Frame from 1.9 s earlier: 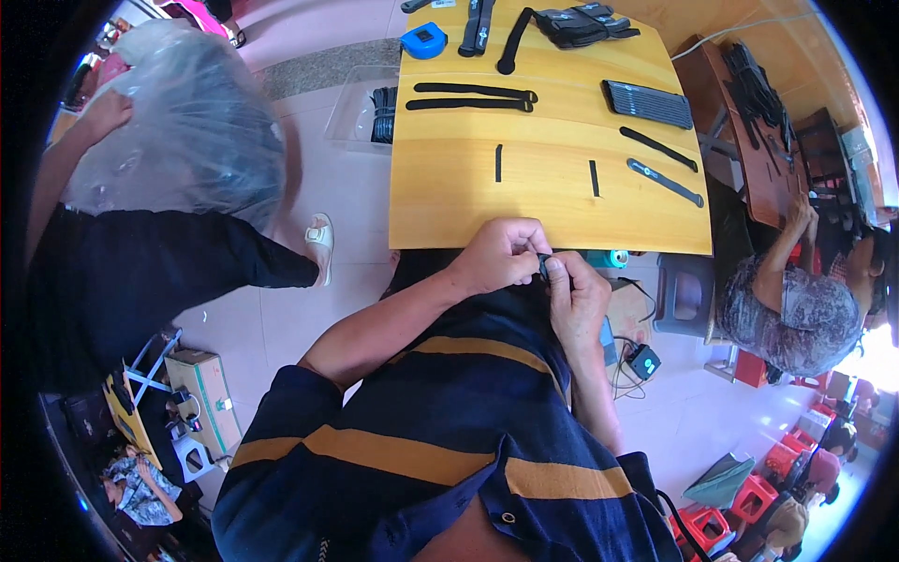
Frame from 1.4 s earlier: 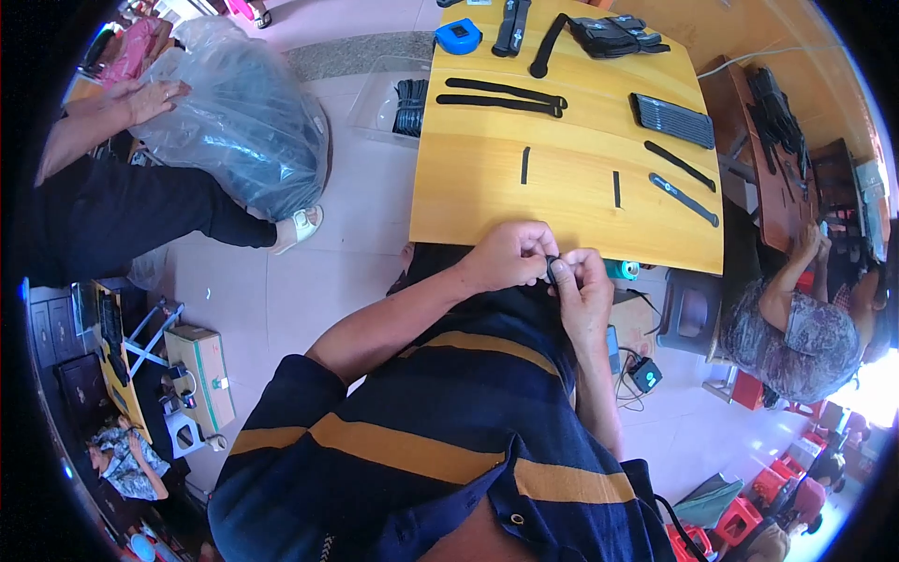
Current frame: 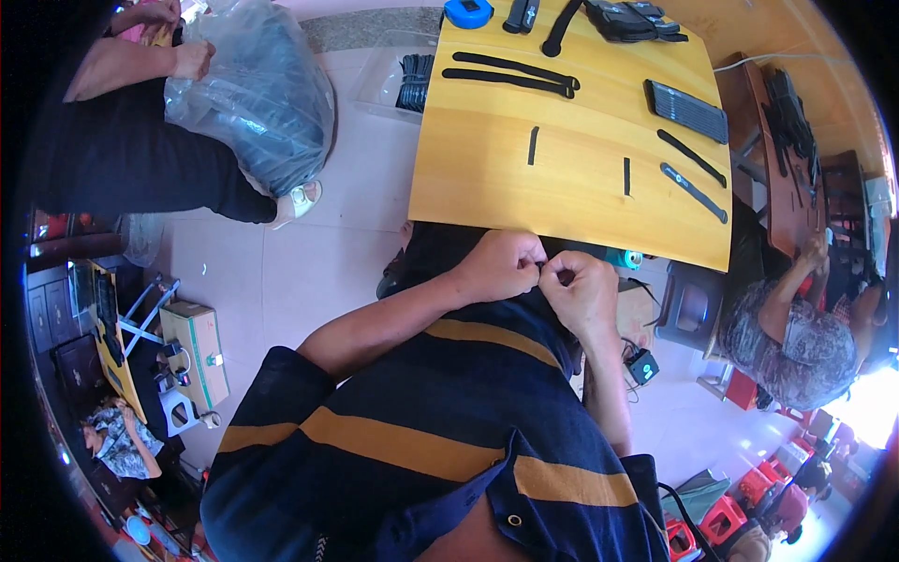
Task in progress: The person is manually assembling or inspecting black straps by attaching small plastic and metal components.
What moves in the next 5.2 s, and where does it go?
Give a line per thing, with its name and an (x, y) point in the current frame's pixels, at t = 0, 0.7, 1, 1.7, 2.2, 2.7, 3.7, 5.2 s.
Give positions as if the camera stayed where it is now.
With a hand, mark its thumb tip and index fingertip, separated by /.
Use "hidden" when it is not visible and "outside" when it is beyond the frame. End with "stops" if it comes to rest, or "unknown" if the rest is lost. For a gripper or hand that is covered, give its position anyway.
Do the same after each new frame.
black hook-and-loop strap with logo: (541, 266) (543, 263) (551, 262) (547, 258) (533, 255) (570, 261) (598, 274) (601, 278)
black hook-and-loop strap with logo: (539, 266) (541, 263) (549, 262) (546, 258) (532, 254) (568, 260) (597, 273) (600, 278)
left hand: (531, 270)/(538, 269) (531, 267)/(538, 262) (541, 265)/(546, 262) (537, 258)/(544, 256) (522, 254)/(529, 252) (562, 261)/(569, 256) (585, 276)/(584, 274) (587, 277)/(592, 272)
right hand: (550, 271)/(551, 273) (551, 267)/(552, 269) (557, 266)/(559, 268) (556, 264)/(559, 265) (537, 269)/(542, 266) (572, 264)/(574, 265) (597, 286)/(604, 281) (609, 281)/(610, 272)

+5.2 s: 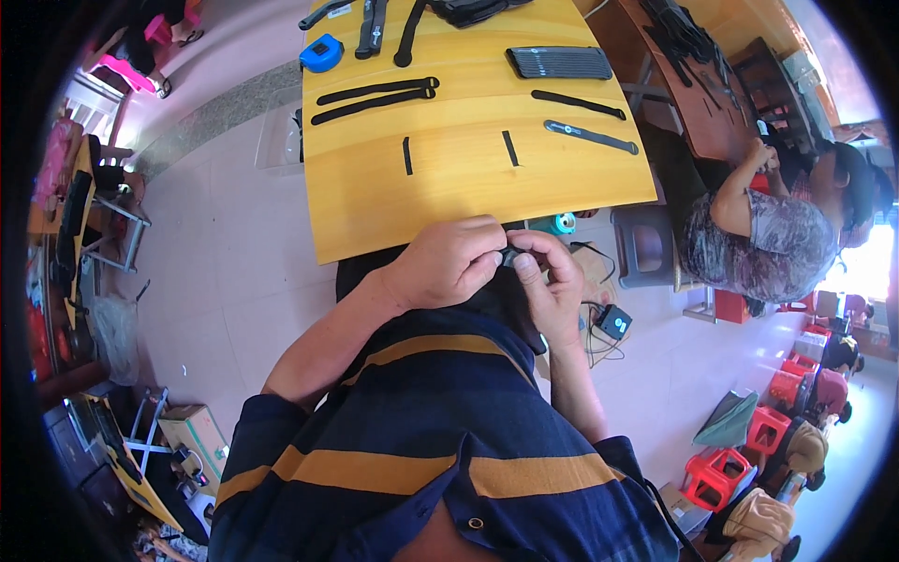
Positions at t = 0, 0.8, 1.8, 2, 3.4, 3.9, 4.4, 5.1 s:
right hand: (519, 256)/(517, 246) (523, 256)/(517, 239) (511, 260)/(513, 238) (512, 262)/(515, 239) (508, 263)/(509, 240) (502, 266)/(503, 244) stops

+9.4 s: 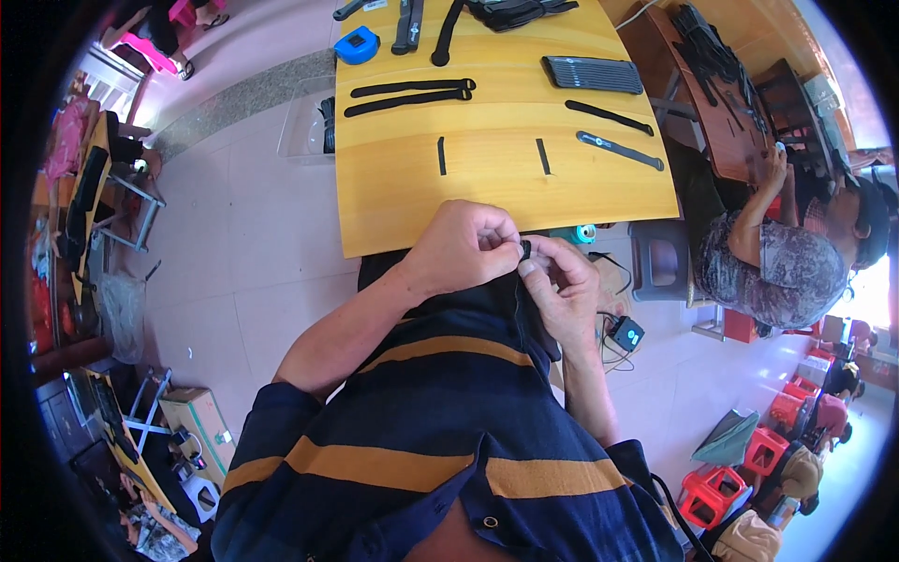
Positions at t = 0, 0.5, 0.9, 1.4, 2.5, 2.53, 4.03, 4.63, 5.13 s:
black hook-and-loop strap with logo: (525, 250) (524, 250) (522, 253) (512, 260) (505, 258) (503, 257) hidden (517, 232) (527, 206)
black hook-and-loop strap with logo: (524, 250) (523, 250) (520, 253) (512, 260) (506, 258) (504, 257) hidden (513, 233) (522, 208)
left hand: (513, 254)/(510, 253) (510, 255)/(509, 257) (505, 252)/(504, 248) (494, 259)/(494, 262) (487, 259)/(489, 259) (488, 258)/(489, 259) (501, 237)/(503, 253) (509, 237)/(499, 243) (522, 219)/(514, 237)
right hand: (524, 265)/(523, 243) (522, 265)/(523, 241) (519, 266)/(522, 243) (514, 272)/(517, 249) (508, 270)/(510, 247) (507, 271)/(509, 248) (509, 246)/(504, 229) (517, 237)/(508, 225) (530, 210)/(525, 199)

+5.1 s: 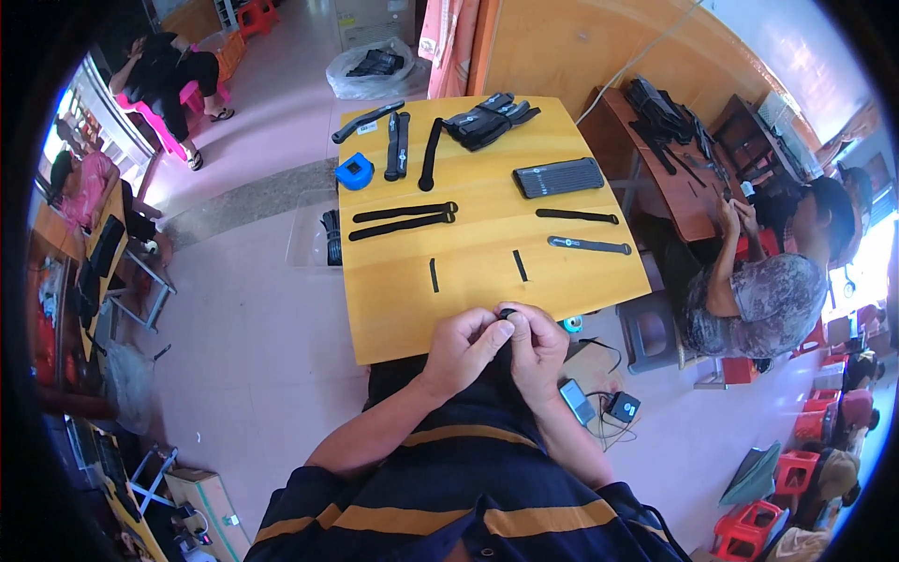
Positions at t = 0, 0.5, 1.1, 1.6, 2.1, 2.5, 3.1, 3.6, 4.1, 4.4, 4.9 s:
black hook-and-loop strap with logo: (506, 315) (511, 318) (523, 313) (610, 237) (486, 151) (483, 165) stops
black hook-and-loop strap with logo: (504, 315) (509, 318) (517, 332) (313, 385) (311, 357) (308, 354) (415, 329) (472, 305) (463, 279) (468, 251) (473, 250)
left hand: (505, 324)/(500, 339) (504, 317)/(506, 340) (522, 350)/(499, 362) (285, 398)/(301, 407) (285, 363)/(300, 383) (288, 360)/(299, 379) (412, 337)/(400, 358) (427, 332)/(421, 317) (407, 292)/(415, 294) (418, 256)/(420, 262) (419, 256)/(413, 263)
right hand: (511, 315)/(507, 307) (517, 322)/(506, 307) (542, 280)/(516, 293) (657, 190)/(636, 188) (432, 188)/(431, 181) (450, 194)/(446, 187) (427, 346)/(421, 308) (508, 276)/(500, 268) (517, 257)/(509, 254) (528, 235)/(524, 233) (525, 237)/(530, 250)

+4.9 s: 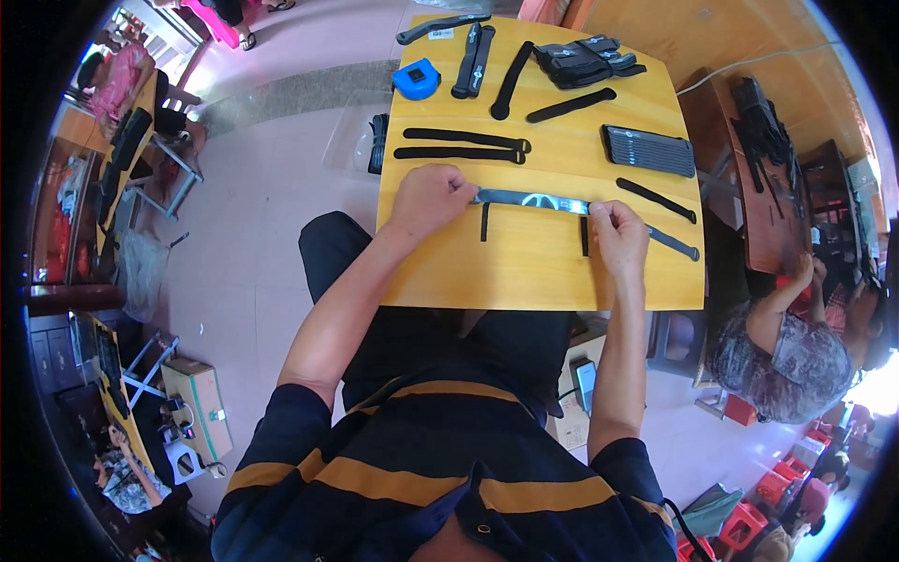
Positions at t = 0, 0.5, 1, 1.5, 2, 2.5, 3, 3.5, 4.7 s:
left hand: (471, 191)/(461, 197) (471, 188)/(464, 194) (472, 190)/(462, 196) (471, 190)/(461, 195) (472, 191)/(461, 196) (472, 193)/(462, 197) (468, 191)/(454, 196) (492, 159)/(485, 157) (502, 171)/(508, 164)
right hand: (595, 204)/(596, 219) (599, 211)/(599, 223) (596, 211)/(597, 223) (597, 208)/(600, 220) (595, 208)/(599, 220) (592, 208)/(597, 219) (591, 206)/(596, 217) (542, 166)/(553, 139) (560, 159)/(572, 131)

